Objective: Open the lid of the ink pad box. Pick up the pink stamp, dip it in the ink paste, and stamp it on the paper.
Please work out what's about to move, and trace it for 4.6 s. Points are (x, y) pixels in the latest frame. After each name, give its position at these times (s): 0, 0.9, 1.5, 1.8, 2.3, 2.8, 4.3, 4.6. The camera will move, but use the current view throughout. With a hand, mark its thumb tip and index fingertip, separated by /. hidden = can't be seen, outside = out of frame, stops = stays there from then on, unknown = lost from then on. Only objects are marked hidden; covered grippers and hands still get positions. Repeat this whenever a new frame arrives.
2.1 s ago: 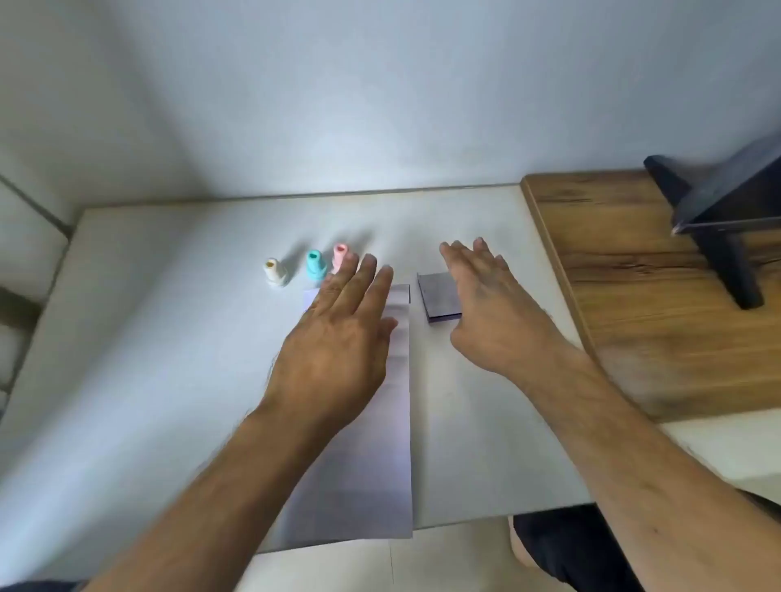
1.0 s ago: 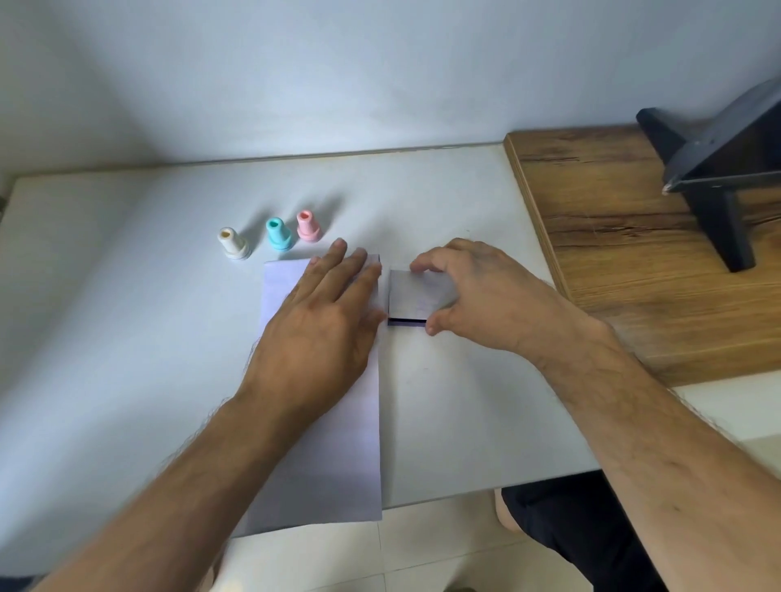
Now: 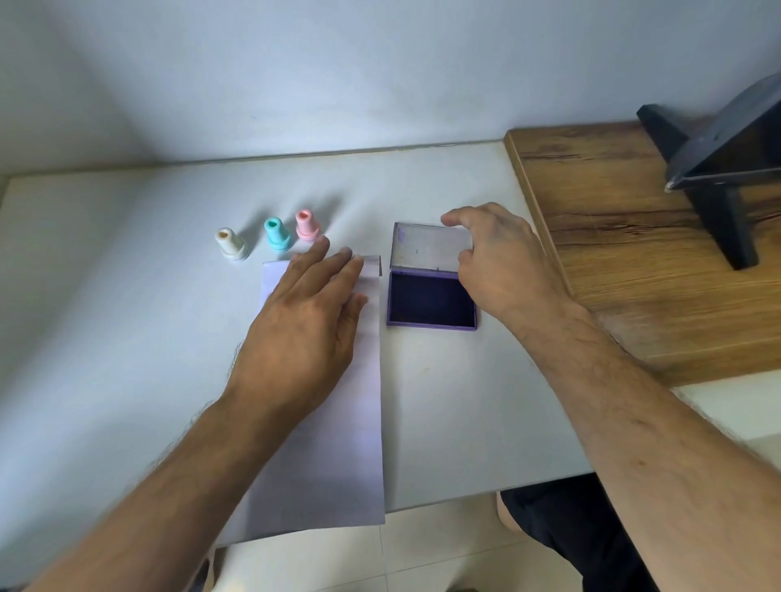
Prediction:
ink pad box lid: (431, 248) (413, 253) stops
pink stamp: (306, 223) (306, 223) (258, 224) (217, 266) (214, 258) (211, 259) (424, 280) (421, 296)
pink stamp cap: (309, 234) (309, 234) (245, 234) (197, 271) (158, 268) (179, 330) hidden (197, 334)
left hand: (355, 294)/(352, 259) (265, 289)/(276, 249) (234, 277)/(204, 213) (213, 291)/(195, 250) (178, 279)/(169, 255) (198, 326)/(180, 305) (326, 316)/(321, 265) (344, 323)/(334, 267)
right hand: (474, 252)/(449, 210) (382, 225)/(365, 202) (246, 223)/(259, 229) (205, 268)/(210, 269) (225, 257)/(211, 251) (224, 265)/(213, 251) (414, 278)/(422, 262) (431, 291)/(435, 294)

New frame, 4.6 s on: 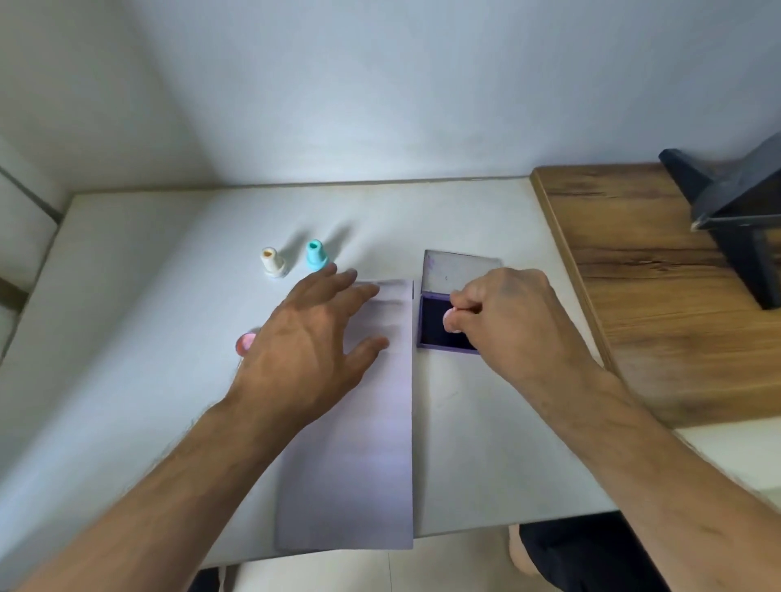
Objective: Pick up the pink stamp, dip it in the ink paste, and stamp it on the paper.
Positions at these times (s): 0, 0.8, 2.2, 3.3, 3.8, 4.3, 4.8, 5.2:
pink stamp: (453, 319) (452, 320) (312, 309) (300, 321) (300, 323) (289, 325) (319, 303) (339, 319)
left hand: (379, 340)/(371, 286) (375, 342)/(354, 293) (312, 350)/(292, 315) (303, 331)/(284, 324) (315, 345)/(293, 329) (313, 347)/(294, 331) (317, 350)/(288, 310) (259, 335)/(246, 293)
right hand: (464, 314)/(467, 317) (453, 309)/(450, 306) (312, 299)/(319, 285) (297, 313)/(298, 311) (300, 308)/(300, 302) (280, 295)/(294, 301) (306, 303)/(324, 292) (332, 325)/(347, 308)

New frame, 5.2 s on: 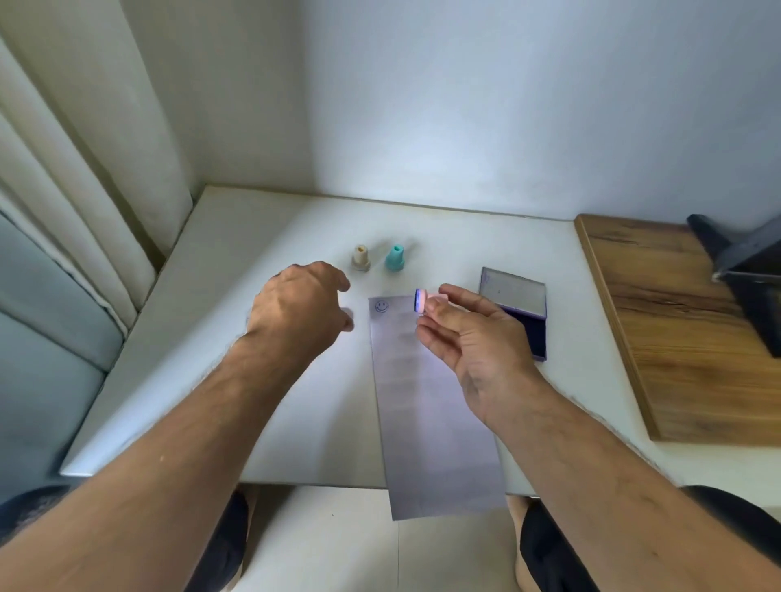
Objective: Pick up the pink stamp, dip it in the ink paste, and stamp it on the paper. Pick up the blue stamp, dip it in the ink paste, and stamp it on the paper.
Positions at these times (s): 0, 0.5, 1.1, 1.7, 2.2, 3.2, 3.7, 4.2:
pink stamp: (428, 302) (415, 286) (431, 272) (428, 271) (437, 265) (442, 267) (435, 262) (435, 262)
pink stamp cap: hidden (344, 315) hidden hidden (419, 263) (429, 262) stops
left hand: (351, 311)/(342, 277) (340, 315)/(345, 311) (406, 247)/(402, 240) (416, 253)/(417, 246) (416, 268)/(431, 254) (424, 263)/(430, 259) (426, 270)/(428, 250) (417, 270)/(411, 232)
right hand: (425, 304)/(434, 295) (417, 289)/(416, 285) (427, 288)/(431, 267) (428, 289)/(435, 268) (436, 282)/(443, 260) (442, 273)/(449, 254) (443, 260)/(423, 267) (446, 254)/(426, 263)

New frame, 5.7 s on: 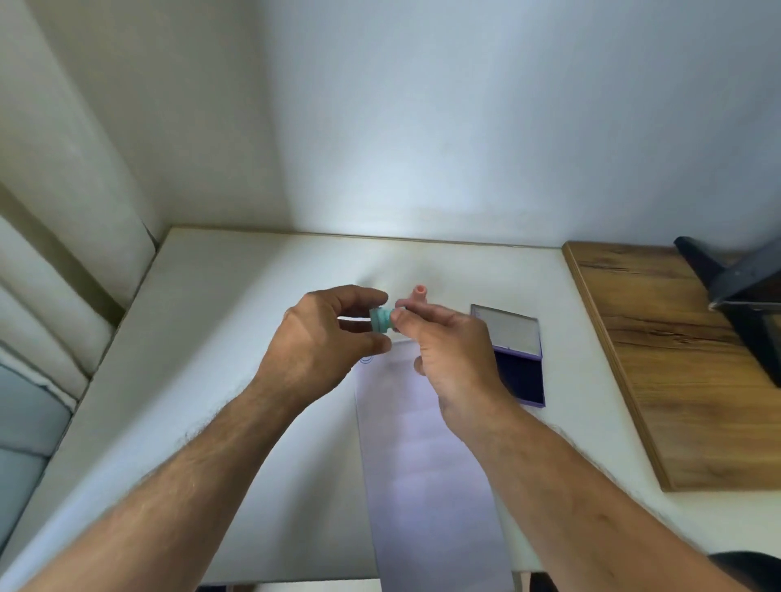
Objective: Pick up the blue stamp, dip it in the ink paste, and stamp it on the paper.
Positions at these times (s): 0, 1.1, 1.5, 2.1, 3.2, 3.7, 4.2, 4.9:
blue stamp: (389, 319) (409, 331) (406, 324) (396, 334) (399, 340) (467, 340) (529, 370) (516, 372)
blue stamp cap: (377, 320) (394, 327) (380, 318) (319, 353) (320, 360) (320, 360) (320, 360) hidden
left hand: (389, 340)/(390, 300) (400, 348)/(406, 313) (394, 338)/(385, 305) (333, 363)/(319, 341) (312, 362)/(331, 321) (408, 353)/(428, 326) (419, 361)/(439, 338) (393, 355)/(411, 321)
right hand: (395, 313)/(392, 305) (413, 319)/(389, 335) (407, 335)/(396, 317) (394, 351)/(390, 327) (397, 365)/(392, 331) (468, 345)/(457, 328) (519, 362)/(526, 349) (523, 378)/(527, 373)

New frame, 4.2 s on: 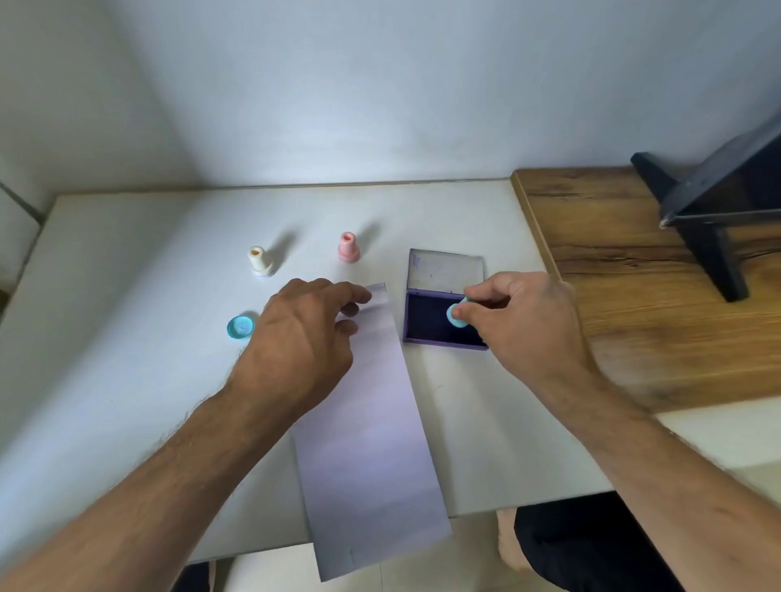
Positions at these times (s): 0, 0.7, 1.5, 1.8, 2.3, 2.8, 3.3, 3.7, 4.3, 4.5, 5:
blue stamp: (460, 312) (451, 316) (355, 271) (335, 266) (313, 287) (312, 306) (311, 312) stops
left hand: (345, 317)/(367, 289) (317, 313)/(335, 273) (285, 327)/(280, 297) (299, 333)/(283, 295) (300, 333)/(279, 311) (303, 335)/(279, 314) (302, 335)/(279, 320) stops
right hand: (454, 305)/(464, 291) (463, 322)/(469, 315) (360, 258)/(350, 257) (326, 269)/(316, 247) (312, 289)/(311, 265) (312, 307)/(308, 283) (310, 310)/(305, 286) (301, 307)/(309, 296) (311, 305)/(309, 297) (311, 305)/(311, 299) (311, 312)/(308, 297)

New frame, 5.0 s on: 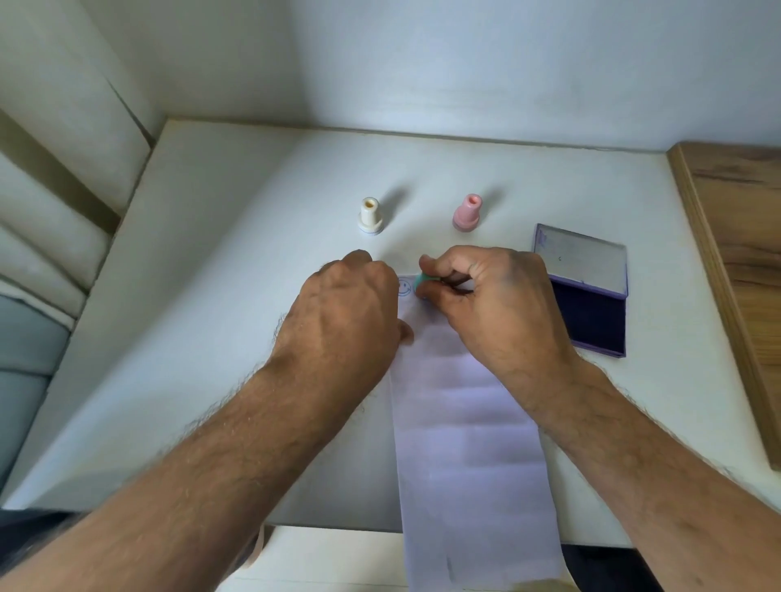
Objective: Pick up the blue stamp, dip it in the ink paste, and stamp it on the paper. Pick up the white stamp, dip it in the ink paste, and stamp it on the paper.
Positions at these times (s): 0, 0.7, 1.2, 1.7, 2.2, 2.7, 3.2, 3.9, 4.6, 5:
blue stamp: (422, 282) (472, 259) (461, 283) (486, 227) (491, 215) (497, 216) (487, 230) (455, 219) (444, 216) (438, 214)
blue stamp cap: hidden hidden hidden hidden (469, 194) (474, 211) (464, 227) (438, 226) hidden hidden
white stamp: (370, 215) (370, 215) (370, 215) (370, 215) (370, 215) (370, 215) (370, 215) (370, 215) (369, 211) (384, 209)
left hand: (412, 310)/(384, 287) (361, 282)/(341, 242) (362, 294)/(361, 265) (435, 205)/(425, 200) (455, 195)/(490, 205) (468, 207)/(473, 207) (456, 239)/(467, 212) (377, 195)/(372, 152) (349, 187)/(346, 152) (384, 229)/(385, 173)
right hand: (425, 281)/(423, 264) (486, 252)/(480, 253) (472, 274)/(458, 288) (497, 223)/(474, 234) (498, 235)/(475, 218) (493, 229)/(498, 209) (486, 240)/(484, 222) (453, 214)/(459, 193) (396, 228)/(366, 206) (389, 198)/(393, 177)

